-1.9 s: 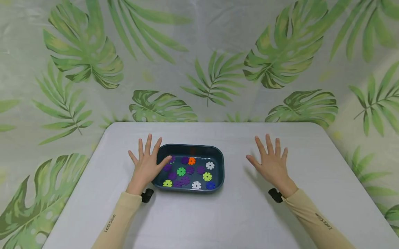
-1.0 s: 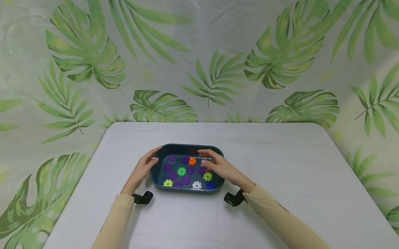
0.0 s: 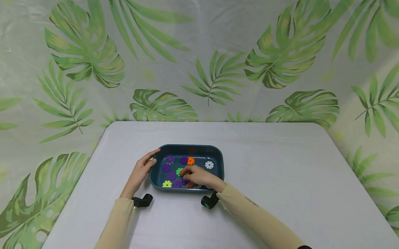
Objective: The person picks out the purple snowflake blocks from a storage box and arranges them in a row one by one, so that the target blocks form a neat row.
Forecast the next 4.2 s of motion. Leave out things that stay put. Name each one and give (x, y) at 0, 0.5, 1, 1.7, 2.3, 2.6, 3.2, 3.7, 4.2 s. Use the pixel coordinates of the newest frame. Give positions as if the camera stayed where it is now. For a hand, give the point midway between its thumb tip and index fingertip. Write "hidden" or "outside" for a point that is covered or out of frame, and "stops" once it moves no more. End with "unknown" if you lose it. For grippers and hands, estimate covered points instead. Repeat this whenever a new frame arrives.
purple snowflake block: (185, 181) (185, 179) (202, 164) (235, 166) stops
right hand: (185, 176) (186, 175) (206, 161) (240, 161) (236, 155) (213, 155) (176, 179) (179, 185) (183, 176)

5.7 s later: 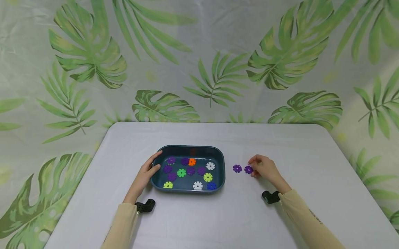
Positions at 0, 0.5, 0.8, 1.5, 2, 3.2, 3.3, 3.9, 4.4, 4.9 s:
purple snowflake block: (201, 171) (201, 171) (201, 171) (200, 171) (200, 170) (258, 169) (260, 171) stops
right hand: (252, 163) (222, 155) (203, 159) (200, 167) (200, 169) (261, 164) (263, 166) (238, 154) (197, 157) (190, 165)

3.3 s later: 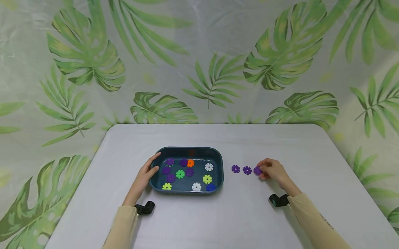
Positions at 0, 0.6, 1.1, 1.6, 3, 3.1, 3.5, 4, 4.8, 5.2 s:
purple snowflake block: (189, 172) (189, 172) (189, 172) (188, 172) (218, 159) (227, 160) (260, 167) (271, 172) stops
right hand: (261, 166) (236, 154) (195, 157) (188, 166) (219, 155) (228, 155) (262, 162) (273, 167) (215, 150) (189, 155)

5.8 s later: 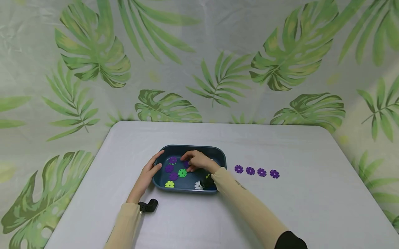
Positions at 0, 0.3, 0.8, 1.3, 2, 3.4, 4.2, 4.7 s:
purple snowflake block: (186, 163) (187, 165) (190, 165) (222, 158) (285, 173) (288, 176) stops
right hand: (188, 161) (188, 164) (191, 161) (223, 154) (286, 169) (194, 162) (173, 173) (174, 176)

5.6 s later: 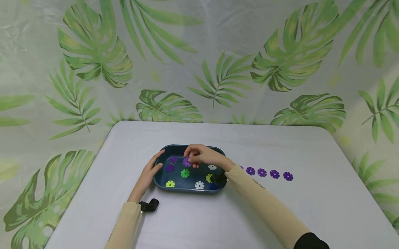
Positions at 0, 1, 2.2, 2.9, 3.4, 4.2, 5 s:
purple snowflake block: (188, 162) (284, 169) (301, 179) stops
purple snowflake block: (173, 160) (173, 160) (173, 160) (173, 160) (173, 160) (179, 162) (238, 150)
right hand: (190, 158) (286, 165) (252, 155) (187, 154) (175, 158) (179, 160) (238, 149)

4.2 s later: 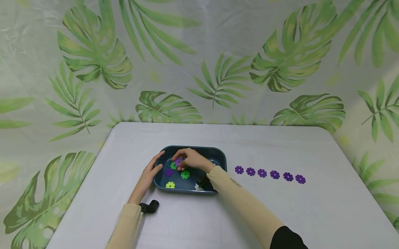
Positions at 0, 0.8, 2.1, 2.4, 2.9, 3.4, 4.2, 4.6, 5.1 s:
purple snowflake block: (178, 163) (238, 151) (314, 180) stops
purple snowflake block: (168, 173) (168, 173) (168, 173) (168, 173) (168, 173) (168, 173) (169, 173) (174, 172) (195, 160)
right hand: (179, 161) (238, 150) (313, 172) (291, 160) (227, 152) (181, 163) (170, 171) (175, 169) (196, 156)

